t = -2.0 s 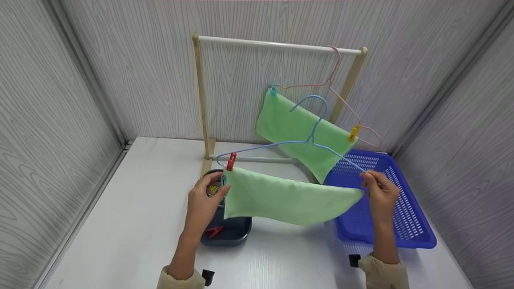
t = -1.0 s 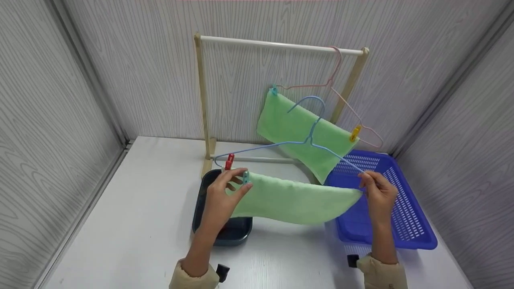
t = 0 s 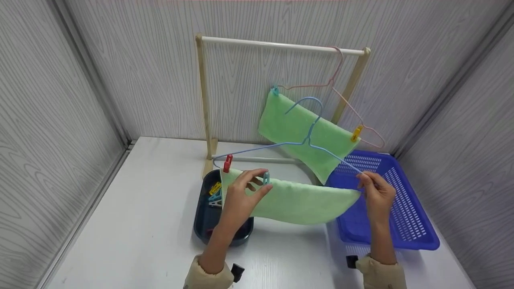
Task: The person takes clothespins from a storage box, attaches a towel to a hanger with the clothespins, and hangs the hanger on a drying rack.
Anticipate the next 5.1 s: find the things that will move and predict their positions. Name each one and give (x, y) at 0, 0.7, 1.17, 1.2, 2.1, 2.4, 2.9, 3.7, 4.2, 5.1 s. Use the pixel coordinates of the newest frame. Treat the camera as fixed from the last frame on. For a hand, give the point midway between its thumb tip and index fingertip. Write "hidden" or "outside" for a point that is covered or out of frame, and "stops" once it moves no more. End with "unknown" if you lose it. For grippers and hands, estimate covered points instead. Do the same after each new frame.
blue wire hanger: (306, 144) (300, 146) (296, 145) (296, 145) (287, 145) stops
light green towel: (285, 201) (281, 204) (276, 204) (277, 204) (267, 203) (269, 205) (265, 203) stops
red clothespin: (228, 163) (220, 167) (216, 167) (215, 167) (205, 167) stops
light blue clothespin: (266, 178) (274, 178) (277, 176) (277, 176) (285, 177) (288, 177) (294, 177) (307, 182) (315, 184) (324, 184)
left hand: (267, 174) (274, 174) (278, 173) (278, 173) (286, 173) (289, 174) (295, 174) (309, 178) (316, 181) (324, 180)
right hand: (357, 171) (353, 173) (349, 172) (349, 173) (339, 173) stops

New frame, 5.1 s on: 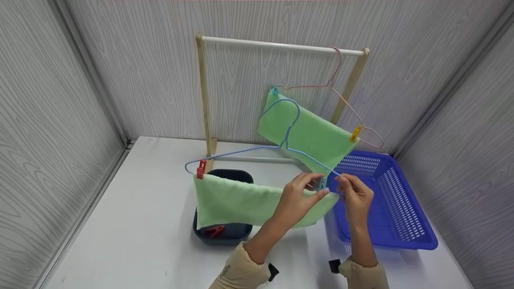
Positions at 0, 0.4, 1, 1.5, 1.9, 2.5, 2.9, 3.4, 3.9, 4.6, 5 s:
light blue clothespin: (323, 183) (326, 184) (330, 184) (331, 183) (329, 183) (330, 189) (328, 193) (327, 196) (330, 191) (333, 191) (334, 193)

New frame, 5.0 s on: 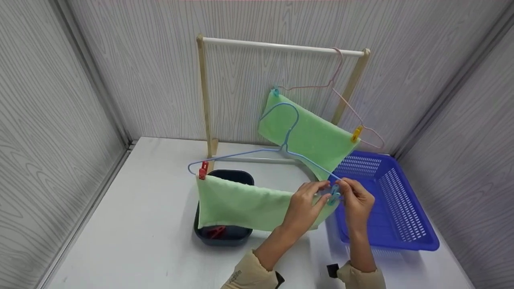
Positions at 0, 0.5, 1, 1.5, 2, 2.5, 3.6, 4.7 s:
blue wire hanger: (284, 150) (288, 149) (293, 148) (296, 147) (297, 148) (299, 148) stops
light green towel: (263, 208) (265, 207) (266, 205) (272, 206) (274, 206) stops
red clothespin: (203, 170) (207, 168) (212, 165) (217, 163) (216, 163) (218, 162) (222, 159) (222, 166)
light blue clothespin: (334, 194) (336, 196) (340, 195) (343, 195) (343, 196) (344, 196) (346, 197) (348, 197)
left hand: (326, 185) (316, 185) (301, 178) (290, 174) (279, 171) (262, 168) (218, 156) (207, 155)
right hand: (337, 177) (340, 178) (343, 178) (347, 179) (347, 179) (348, 179) stops

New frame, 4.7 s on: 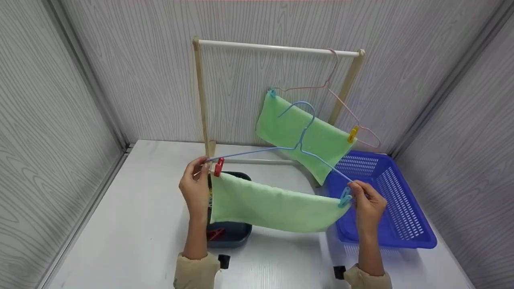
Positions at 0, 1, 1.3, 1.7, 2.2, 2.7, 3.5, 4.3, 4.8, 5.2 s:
blue wire hanger: (298, 149) (300, 151) (298, 150) (296, 151) (297, 150) (296, 143) (294, 138) (293, 133) stops
light green towel: (275, 207) (277, 208) (275, 207) (274, 208) (274, 209) (278, 205) (279, 201) (280, 198) stops
light blue clothespin: (345, 197) (347, 198) (346, 197) (345, 198) (345, 196) (345, 189) (345, 181) (345, 178) stops
right hand: (349, 179) (350, 181) (349, 181) (350, 184) (356, 185) (359, 179) (360, 171) (362, 167) stops

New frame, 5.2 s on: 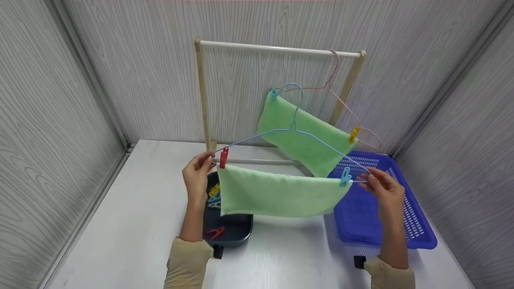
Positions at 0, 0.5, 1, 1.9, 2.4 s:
blue wire hanger: (294, 130) (297, 120) (298, 108) (297, 96) hidden
light green towel: (281, 194) (285, 186) (287, 175) (288, 165) hidden
red clothespin: (224, 157) (228, 146) (232, 133) (233, 122) hidden
light blue clothespin: (345, 177) (349, 170) (348, 160) (347, 147) hidden
left hand: (208, 151) (212, 144) (218, 133) (219, 125) unknown
right hand: (365, 168) (371, 163) (373, 154) (370, 142) unknown

